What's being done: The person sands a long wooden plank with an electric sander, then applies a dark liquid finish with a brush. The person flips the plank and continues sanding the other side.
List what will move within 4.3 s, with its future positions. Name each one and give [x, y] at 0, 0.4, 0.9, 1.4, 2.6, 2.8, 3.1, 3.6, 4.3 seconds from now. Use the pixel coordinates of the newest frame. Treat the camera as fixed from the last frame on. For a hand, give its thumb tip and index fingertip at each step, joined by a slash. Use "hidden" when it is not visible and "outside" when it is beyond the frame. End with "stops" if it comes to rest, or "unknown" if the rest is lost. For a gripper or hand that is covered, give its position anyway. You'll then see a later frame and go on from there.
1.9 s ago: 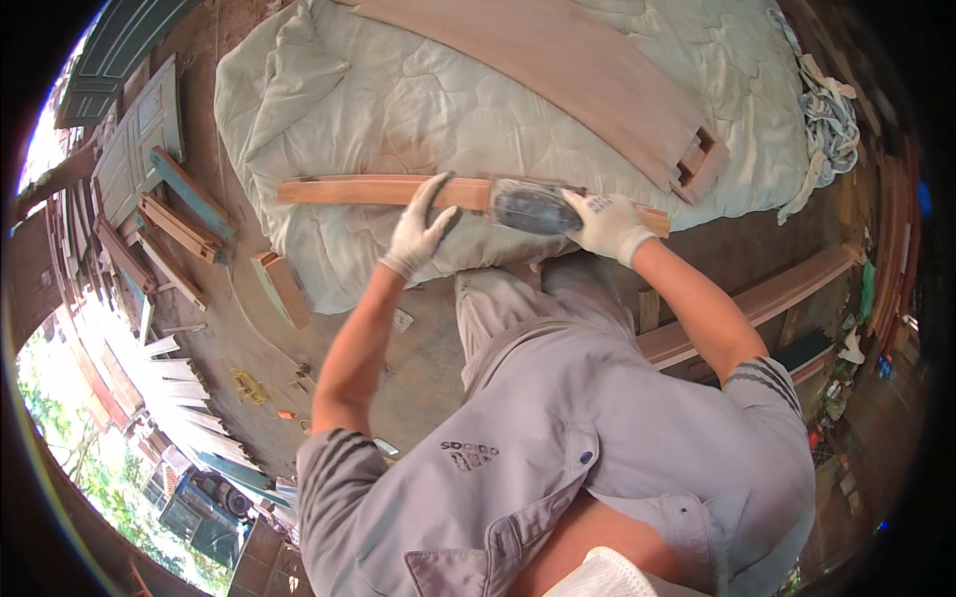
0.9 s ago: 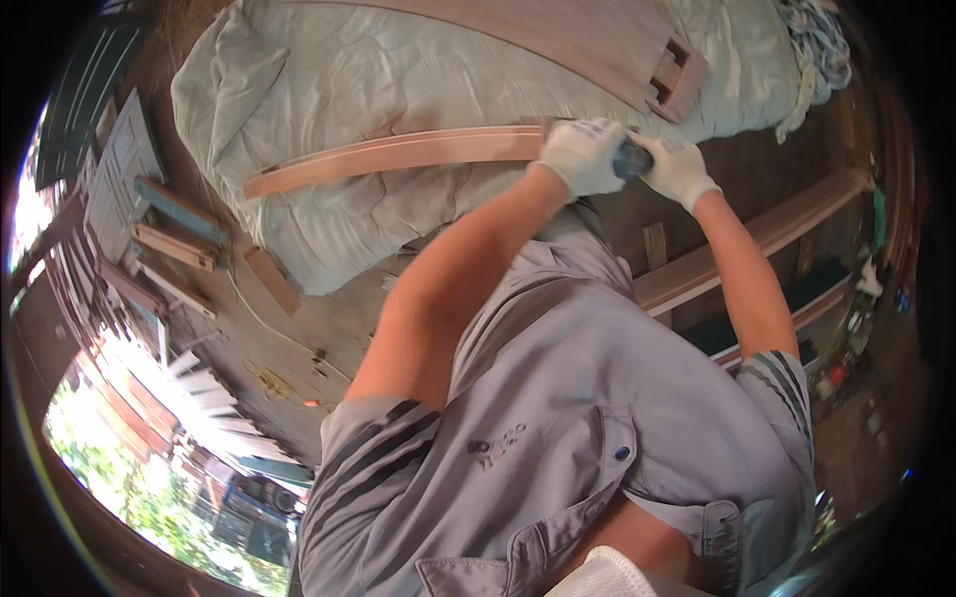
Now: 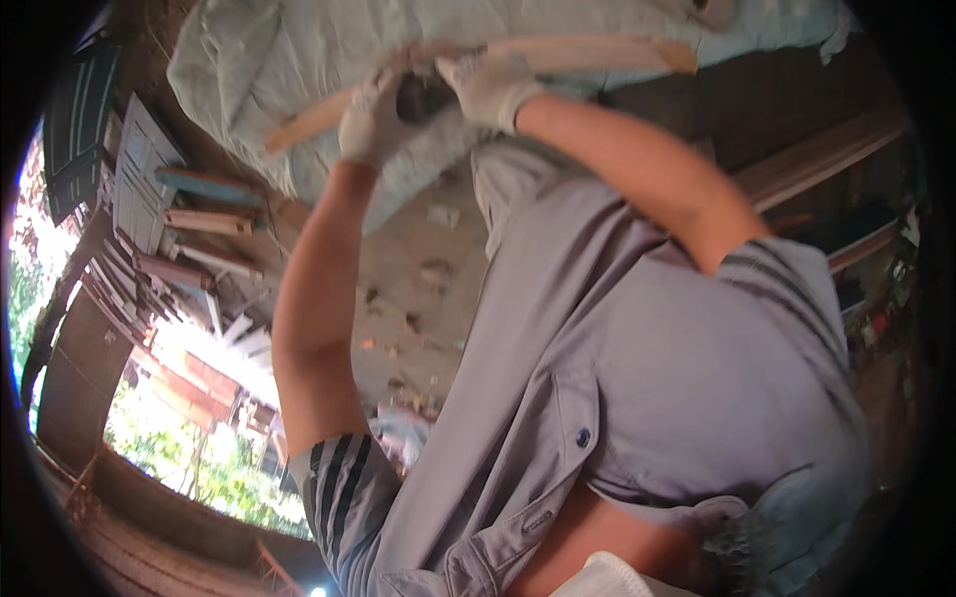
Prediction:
electric sander: [424, 93] [591, 65] [609, 55] [387, 91] [412, 74] [410, 73] [318, 103] [272, 134] [451, 64]
left hand: [430, 110]/[411, 69] [596, 84]/[580, 46] [612, 69]/[604, 32] [401, 113]/[365, 78] [371, 60]/[388, 59] [370, 55]/[389, 53] [281, 100]/[300, 89] [247, 135]/[262, 125] [404, 48]/[428, 46]
right hand: [466, 84]/[444, 63] [624, 72]/[600, 40] [619, 73]/[606, 18] [403, 115]/[394, 67] [422, 106]/[391, 58] [415, 99]/[378, 59] [318, 131]/[295, 101] [275, 164]/[261, 134] [458, 94]/[429, 47]

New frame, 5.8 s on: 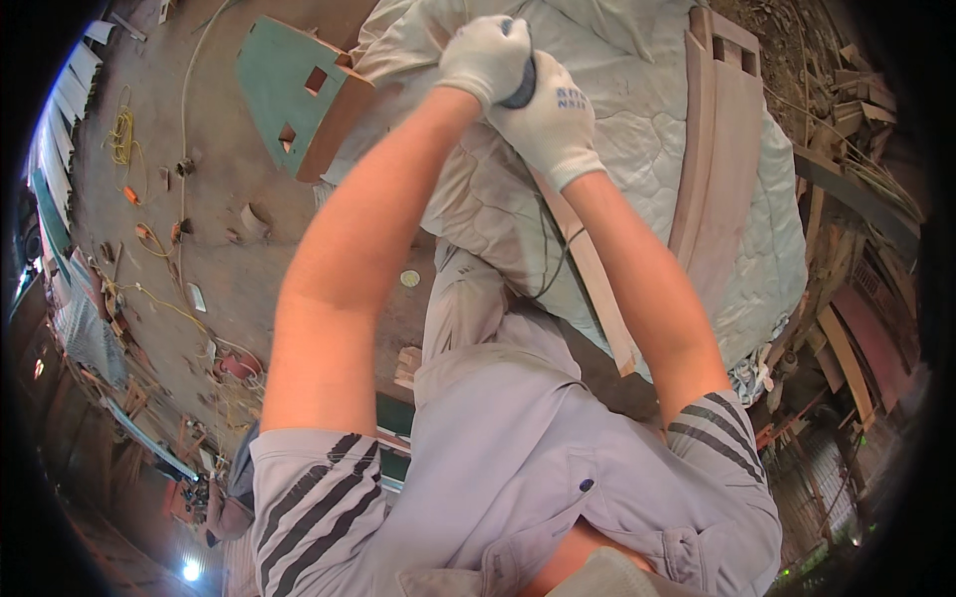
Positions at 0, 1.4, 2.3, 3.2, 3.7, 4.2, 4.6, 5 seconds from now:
electric sander: [515, 82] [601, 282] [519, 76] [618, 361] [587, 294] [571, 252] [618, 368] [624, 376]
left hand: [518, 21]/[513, 38] [623, 244]/[610, 248] [529, 28]/[523, 37] [642, 353]/[634, 346] [605, 265]/[593, 254] [582, 208]/[569, 200] [634, 351]/[624, 343] [642, 363]/[632, 358]
right hand: [488, 94]/[522, 64] [583, 296]/[615, 265] [494, 95]/[523, 57] [607, 375]/[636, 349] [571, 302]/[600, 280] [568, 271]/[592, 244] [603, 379]/[632, 357] [609, 384]/[639, 367]

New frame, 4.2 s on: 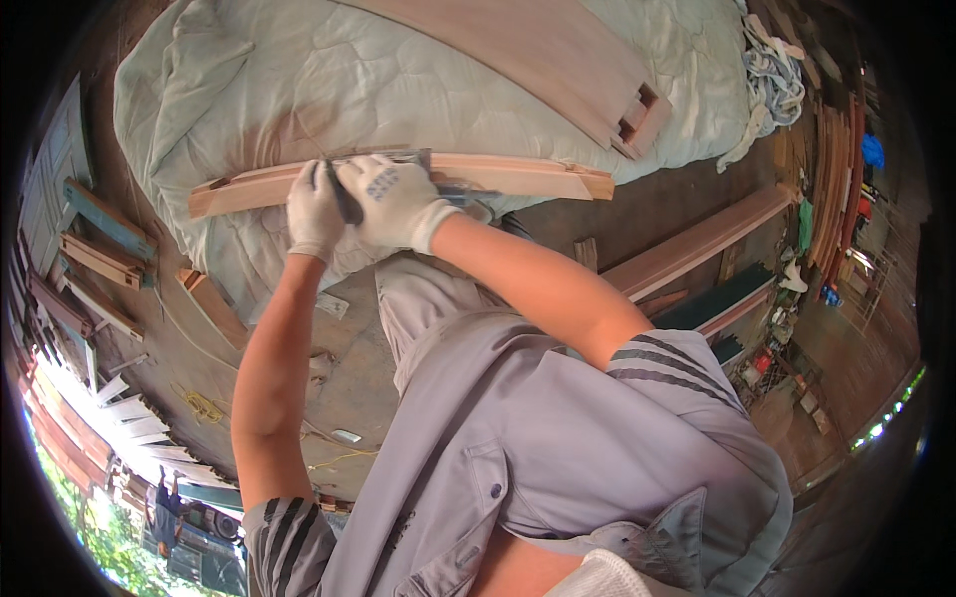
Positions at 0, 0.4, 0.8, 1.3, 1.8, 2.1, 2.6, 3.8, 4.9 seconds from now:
narrow curved wooden plank: [411, 172] [411, 172] [411, 172] [411, 172] [411, 172] [411, 172] [411, 172] [396, 135] [392, 109]
electric sander: [358, 191] [563, 202] [584, 201] [422, 185] [246, 204] [225, 184] [402, 152] [640, 268] [661, 223]
left hand: [324, 162]/[329, 162] [555, 171]/[546, 173] [583, 171]/[574, 175] [391, 152]/[398, 156] [247, 185]/[246, 188] [203, 163]/[216, 160] [377, 116]/[389, 119] [421, 168]/[433, 143] [404, 115]/[370, 149]
right hand: [356, 213]/[348, 174] [560, 226]/[565, 177] [580, 223]/[588, 176] [421, 206]/[407, 156] [234, 231]/[220, 202] [217, 219]/[204, 183] [389, 197]/[375, 150] [652, 275]/[665, 259] [681, 230]/[690, 204]

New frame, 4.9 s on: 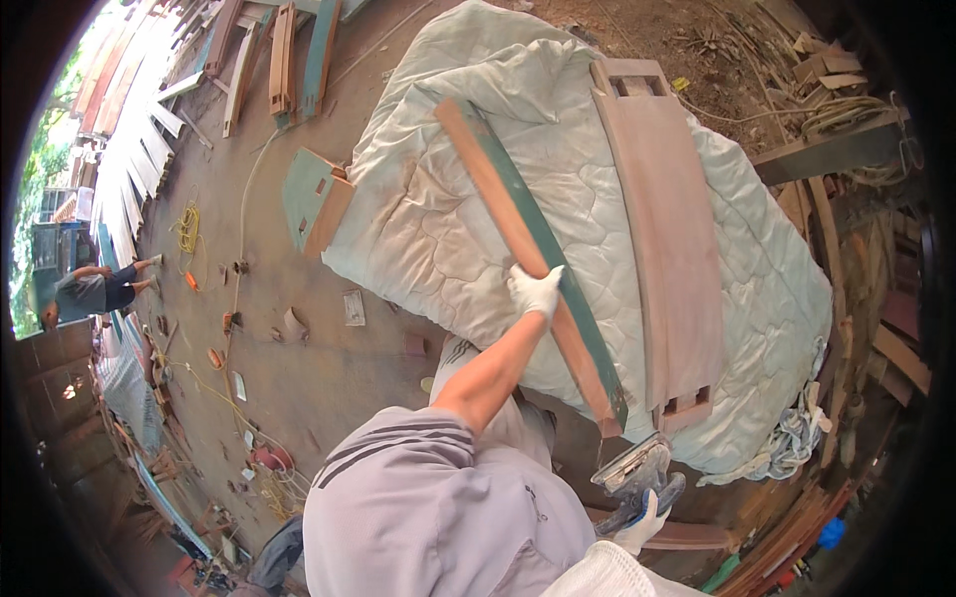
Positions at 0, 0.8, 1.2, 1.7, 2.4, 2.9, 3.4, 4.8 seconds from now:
narrow curved wooden plank: [538, 254] [499, 256] [489, 268] [510, 233] [475, 241] stops
electric sander: [639, 481] [639, 457] [604, 391] [558, 347] [532, 282] [512, 235] hidden [438, 173]
left hand: [553, 269]/[509, 265] [514, 260]/[485, 264] [487, 246]/[468, 250] [531, 230]/[486, 233] [517, 211]/[507, 205] [506, 196]/[509, 201] [580, 271]/[577, 271] [421, 144]/[426, 149]
right hand: [651, 493]/[668, 481] [645, 477]/[669, 459] [603, 411]/[630, 384] [566, 359]/[596, 322] [469, 230]/[492, 198] [482, 245]/[500, 213] [493, 303]/[504, 268] [420, 189]/[444, 160]

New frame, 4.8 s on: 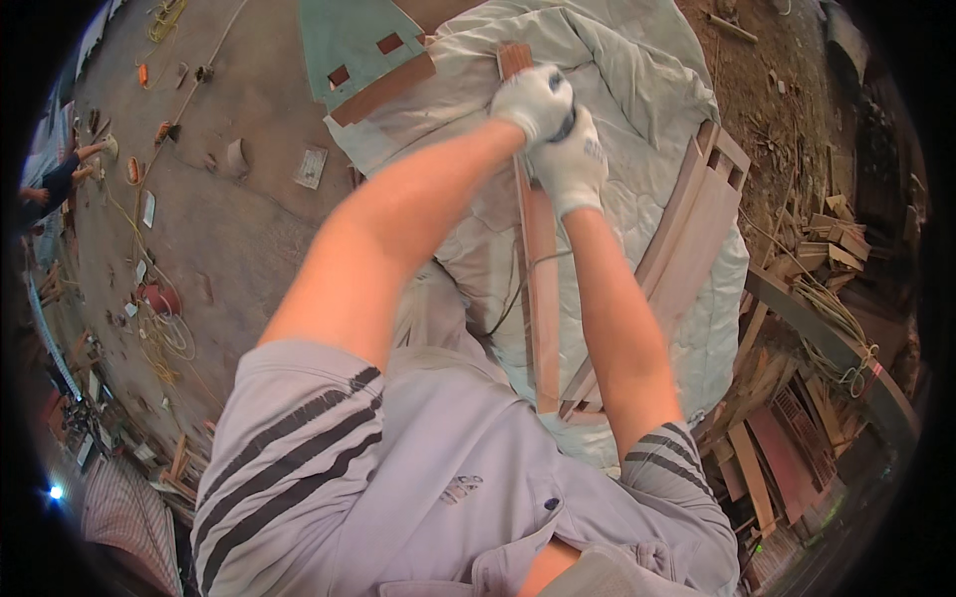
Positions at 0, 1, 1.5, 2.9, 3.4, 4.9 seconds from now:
narrow curved wooden plank: [538, 209] [538, 209] [538, 209] [538, 209] [532, 218] [517, 229]
electric sander: [557, 122] [549, 157] [564, 82] [567, 305] [560, 271] [542, 251]
left hand: [564, 85]/[557, 87] [561, 134]/[552, 126] [566, 59]/[555, 59] [585, 298]/[582, 294] [508, 197]/[538, 168] [515, 258]/[516, 220]
right hand: [533, 126]/[567, 113] [530, 173]/[562, 148] [533, 82]/[565, 69] [547, 317]/[580, 298] [555, 306]/[590, 284] [529, 283]/[571, 260]

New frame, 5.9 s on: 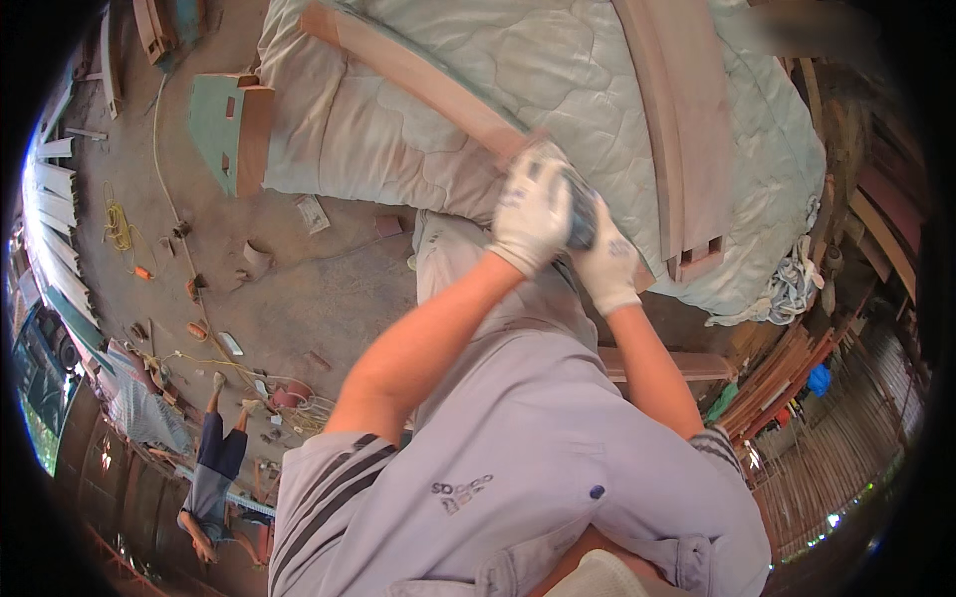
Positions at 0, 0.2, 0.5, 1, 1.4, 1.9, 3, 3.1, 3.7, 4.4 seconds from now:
narrow curved wooden plank: [493, 127] [493, 127] [493, 127] [500, 142] [497, 145] [503, 139] [498, 135] [498, 134] [470, 112] [453, 73]
electric sander: [568, 201] [621, 263] [627, 272] [697, 265] [731, 201] [734, 222] [725, 225] [726, 228] stops
left hand: [563, 186]/[561, 167] [634, 273]/[635, 256] [559, 202]/[527, 185] [515, 120]/[449, 125] [511, 135]/[453, 122] [578, 234]/[550, 201] [565, 174]/[493, 165] [561, 171]/[490, 162] [485, 97]/[449, 92] [464, 161]/[420, 147]
right hand: [569, 235]/[593, 189] [614, 294]/[642, 263] [619, 305]/[648, 283] [680, 278]/[695, 279] [719, 210]/[729, 220] [720, 224]/[724, 223] [716, 218]/[714, 220] [718, 224]/[720, 229] [602, 250]/[620, 221] [569, 217]/[606, 166]

